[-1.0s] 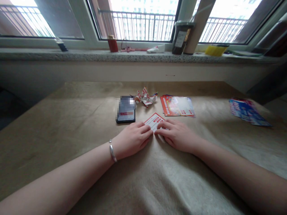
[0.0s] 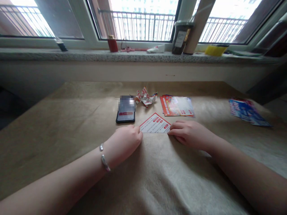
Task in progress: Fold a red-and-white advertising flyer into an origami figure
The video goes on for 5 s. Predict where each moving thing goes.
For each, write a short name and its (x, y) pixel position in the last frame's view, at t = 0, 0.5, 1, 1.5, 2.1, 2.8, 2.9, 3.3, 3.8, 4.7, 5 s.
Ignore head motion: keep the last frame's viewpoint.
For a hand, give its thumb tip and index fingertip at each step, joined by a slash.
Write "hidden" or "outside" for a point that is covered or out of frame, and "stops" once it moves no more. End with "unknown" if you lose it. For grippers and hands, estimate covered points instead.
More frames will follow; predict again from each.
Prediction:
red-and-white flyer with colorful photo side: (156, 125) (155, 125) (155, 126) (157, 126) (157, 130) (157, 132) (157, 131) (158, 131) (157, 126) (157, 123) (156, 127)
left hand: (134, 137)/(136, 140) (133, 135)/(131, 141) (138, 135)/(133, 139) (146, 136)/(149, 132) (150, 137)/(152, 132) (150, 141)/(154, 128) (150, 141)/(154, 129) (149, 138)/(156, 123) (144, 131)/(149, 114) (148, 141)/(156, 133) (148, 141)/(154, 134)
right hand: (175, 134)/(169, 137) (182, 132)/(178, 137) (186, 130)/(183, 137) (172, 129)/(168, 124) (167, 133)/(163, 126) (165, 134)/(160, 126) (165, 134)/(160, 125) (166, 132)/(162, 126) (172, 123)/(170, 124) (171, 124)/(168, 128) (170, 129)/(167, 135)

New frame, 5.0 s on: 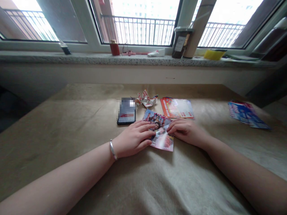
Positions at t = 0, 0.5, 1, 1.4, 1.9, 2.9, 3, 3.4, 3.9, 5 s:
red-and-white flyer with colorful photo side: (159, 129) (159, 133) (157, 133) (158, 135) (158, 134) (162, 140) (162, 141) (163, 141) (163, 140) (160, 139)
left hand: (151, 142)/(158, 135) (152, 142)/(157, 135) (155, 145)/(159, 143) (151, 156)/(161, 138) (156, 153)/(160, 135) (155, 151)/(160, 140) (155, 150)/(161, 141) (153, 144)/(157, 137) (153, 145)/(163, 139) (154, 135)/(157, 133)
right hand: (172, 131)/(169, 137) (175, 129)/(170, 135) (169, 136)/(161, 128) (172, 135)/(162, 131) (170, 151)/(161, 140) (177, 135)/(173, 139) (176, 134)/(175, 139) (172, 131)/(172, 134) (170, 130)/(167, 130) (165, 138)/(157, 130)

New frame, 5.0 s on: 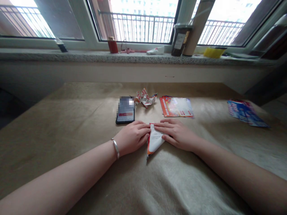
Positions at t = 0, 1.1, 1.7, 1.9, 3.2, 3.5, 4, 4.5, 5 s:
red-and-white flyer with colorful photo side: (157, 138) (156, 137) (156, 138) (156, 137) (159, 136) (159, 136) (160, 134) stops
left hand: (149, 134)/(153, 132) (152, 139)/(153, 130) (151, 138)/(155, 130) (152, 138)/(155, 130) (152, 142)/(161, 136) (152, 143)/(160, 136) (154, 144)/(161, 140) (155, 147)/(164, 143) (155, 147)/(163, 144)
right hand: (161, 137)/(153, 128) (160, 137)/(153, 131) (161, 136)/(155, 134) (161, 137)/(159, 137) (167, 139)/(165, 143) (169, 141)/(167, 145) (169, 142)/(165, 144) (170, 141)/(165, 143) (171, 140)/(169, 144)

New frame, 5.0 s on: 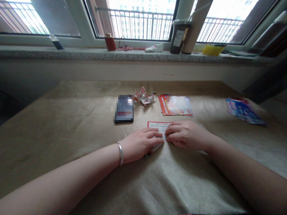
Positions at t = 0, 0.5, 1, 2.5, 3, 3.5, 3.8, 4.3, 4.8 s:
left hand: (155, 146)/(164, 143) (155, 146)/(164, 143) (155, 147)/(164, 144) (154, 148)/(163, 145) (154, 148)/(163, 145) (155, 145)/(164, 144) (154, 144)/(163, 146) (153, 162)/(164, 154) (153, 144)/(160, 137)

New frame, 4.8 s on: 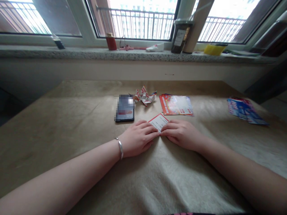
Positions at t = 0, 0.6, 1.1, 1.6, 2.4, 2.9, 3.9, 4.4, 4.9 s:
left hand: (155, 142)/(162, 135) (156, 143)/(161, 135) (151, 139)/(155, 135) (146, 137)/(147, 138) (136, 135)/(137, 139) (133, 134)/(132, 139) (146, 134)/(150, 134) (139, 132)/(139, 136) (132, 133)/(132, 138)
right hand: (166, 134)/(162, 137) (165, 133)/(162, 136) (166, 133)/(162, 136) (167, 134)/(163, 137) (169, 134)/(164, 136) (170, 134)/(166, 136) (170, 131)/(163, 133) (179, 129)/(176, 135) (183, 129)/(179, 135)

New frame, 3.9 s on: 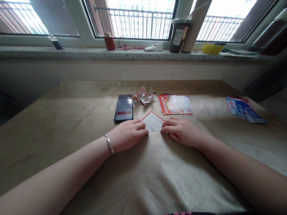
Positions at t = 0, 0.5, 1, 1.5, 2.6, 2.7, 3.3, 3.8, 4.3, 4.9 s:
red-and-white flyer with colorful photo side: (153, 124) (153, 124) (153, 124) (152, 124) (154, 123) (154, 123) (156, 118) (160, 121) (158, 124) (156, 125)
left hand: (143, 135)/(147, 135) (136, 133)/(137, 136) (129, 134)/(130, 139) (126, 133)/(127, 138) (142, 130)/(145, 128) (142, 130)/(146, 128) (142, 127)/(149, 117) (145, 129)/(154, 120) (147, 130)/(152, 117) (146, 134)/(149, 124)
right hand: (168, 131)/(161, 133) (177, 129)/(174, 135) (181, 129)/(177, 135) (182, 129)/(179, 135) (168, 128)/(167, 124) (168, 128)/(167, 124) (172, 122)/(170, 124) (170, 128)/(167, 122) (170, 133)/(167, 134) (166, 138)/(164, 140)

